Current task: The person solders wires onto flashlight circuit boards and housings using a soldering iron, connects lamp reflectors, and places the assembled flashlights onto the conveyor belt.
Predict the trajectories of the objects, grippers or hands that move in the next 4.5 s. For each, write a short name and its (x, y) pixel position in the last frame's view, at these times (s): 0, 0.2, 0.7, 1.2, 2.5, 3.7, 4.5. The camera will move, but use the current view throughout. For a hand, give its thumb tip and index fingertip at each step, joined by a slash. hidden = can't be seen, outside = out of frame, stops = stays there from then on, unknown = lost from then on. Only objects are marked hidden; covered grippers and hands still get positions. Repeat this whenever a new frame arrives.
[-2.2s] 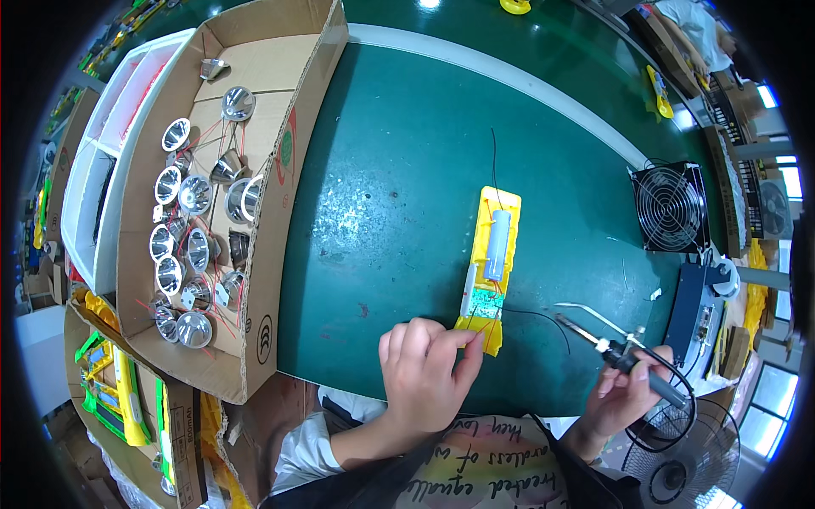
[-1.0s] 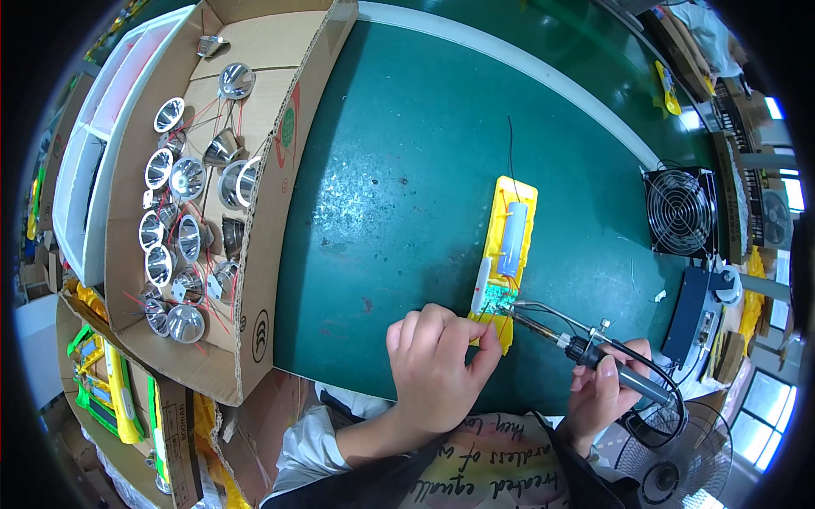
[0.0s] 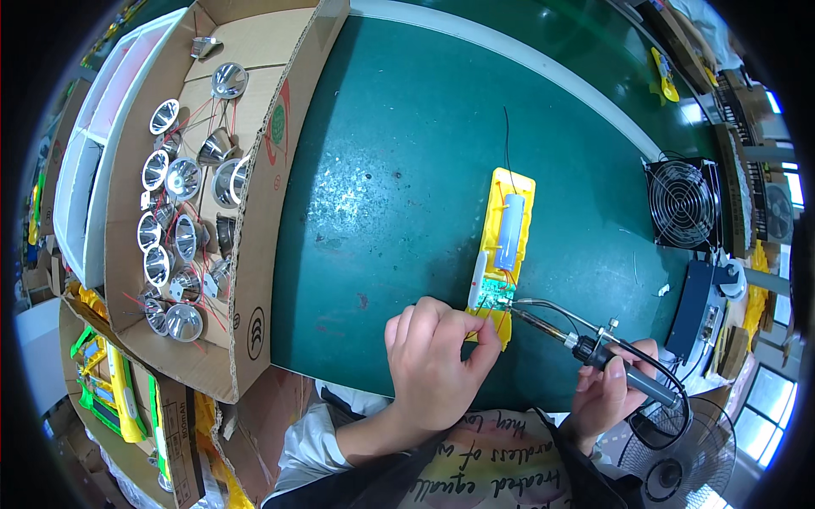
soldering iron: (593, 352) (605, 351) (649, 328) (648, 310) (658, 319) (661, 337) (642, 330)
yellow flashlight housing with battery: (502, 256) (502, 256) (505, 239) outside outside stops
yellow flashlight housing with battery: outside outside outside outside (507, 7) (489, 283) (489, 283)
silver lamp reflector with wires: (164, 117) (164, 117) (164, 117) (164, 117) (164, 117) (177, 110) (392, 376)
left hand: (483, 327)/(474, 327) (481, 325)/(473, 324) (510, 282)/(477, 226) outside (479, 43)/(457, 23) (191, 133)/(191, 128) (384, 338)/(387, 333)
right hand: (621, 357)/(622, 350) (633, 355)/(630, 352) (668, 334)/(664, 335) (661, 315)/(657, 318) (666, 324)/(659, 324) (669, 344)/(663, 345) (651, 333)/(650, 337)

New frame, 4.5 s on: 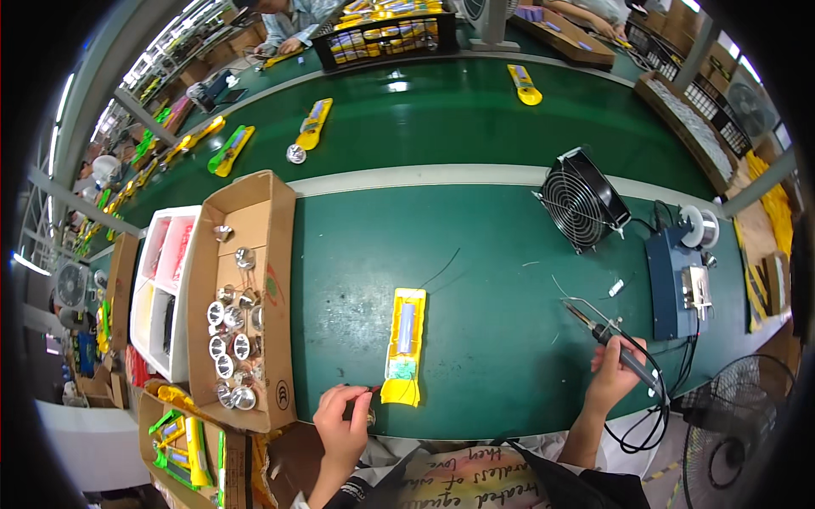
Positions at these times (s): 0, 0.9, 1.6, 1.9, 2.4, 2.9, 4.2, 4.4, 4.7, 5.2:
soldering iron: (606, 337) (526, 380) (489, 394) (488, 394) (487, 396) (486, 396) (562, 362) (560, 365) (520, 390) (493, 396)
silver lamp reflector with wires: (368, 416) (379, 413) hidden hidden hidden hidden (362, 413) (359, 407) (383, 408) (386, 411)
left hand: (365, 395)/(366, 391) (403, 396)/(398, 393) (415, 396)/(405, 399) (416, 397)/(406, 399) (415, 395)/(406, 400) (414, 394)/(404, 398) (381, 401)/(377, 400) (374, 401)/(372, 400) (414, 401)/(407, 397) (416, 404)/(409, 403)
right hand: (616, 336)/(620, 339) (542, 377)/(552, 375) (499, 396)/(515, 387) (498, 396)/(514, 385) (497, 397)/(514, 389) (495, 399)/(513, 390) (577, 361)/(582, 363) (576, 363)/(580, 363) (534, 389)/(545, 384) (500, 397)/(522, 386)

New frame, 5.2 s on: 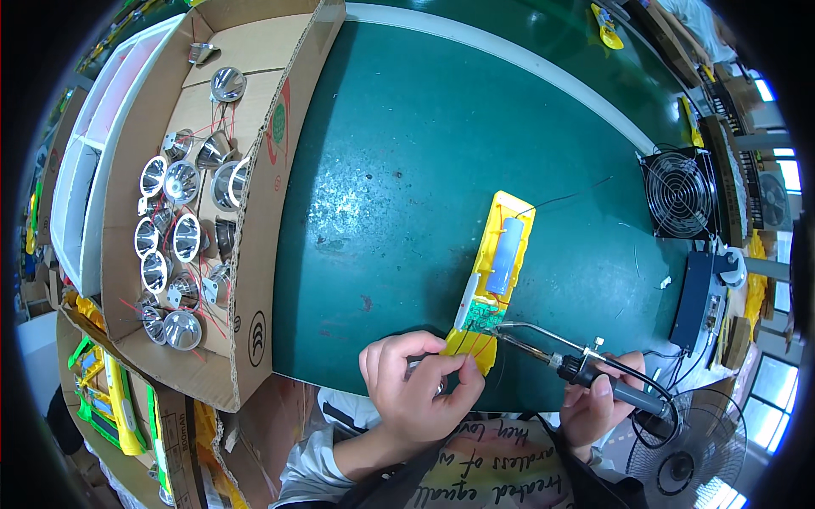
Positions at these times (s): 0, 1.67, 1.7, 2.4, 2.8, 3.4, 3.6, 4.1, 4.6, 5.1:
soldering iron: (578, 370) (576, 366) (576, 366) (620, 357) (649, 323) (640, 313) (647, 309) (646, 309) (647, 313) (657, 311)
yellow flashlight housing with battery: (494, 279) (494, 279) (494, 279) (491, 283) (478, 154) outside outside stops
yellow flashlight housing with battery: (606, 27) (606, 27) (606, 27) (606, 27) (606, 27) (606, 27) (606, 27) (606, 1) (530, 103) (460, 258)
silver lamp reflector with wires: (423, 373) hidden hidden hidden hidden outside stops
left hand: (458, 362)/(457, 363) (462, 361)/(457, 361) (462, 361)/(457, 361) (482, 336)/(440, 293) (472, 194)/(450, 154) outside outside (566, 27)/(552, 10) (488, 162)/(485, 143) (370, 293)/(341, 273)
right hand: (605, 378)/(606, 363) (599, 367)/(606, 365) (599, 368)/(605, 366) (643, 364)/(640, 360) (665, 327)/(661, 332) (649, 319)/(647, 321) (659, 315)/(651, 315) (654, 315)/(649, 315) (657, 321)/(650, 322) (667, 321)/(659, 319)

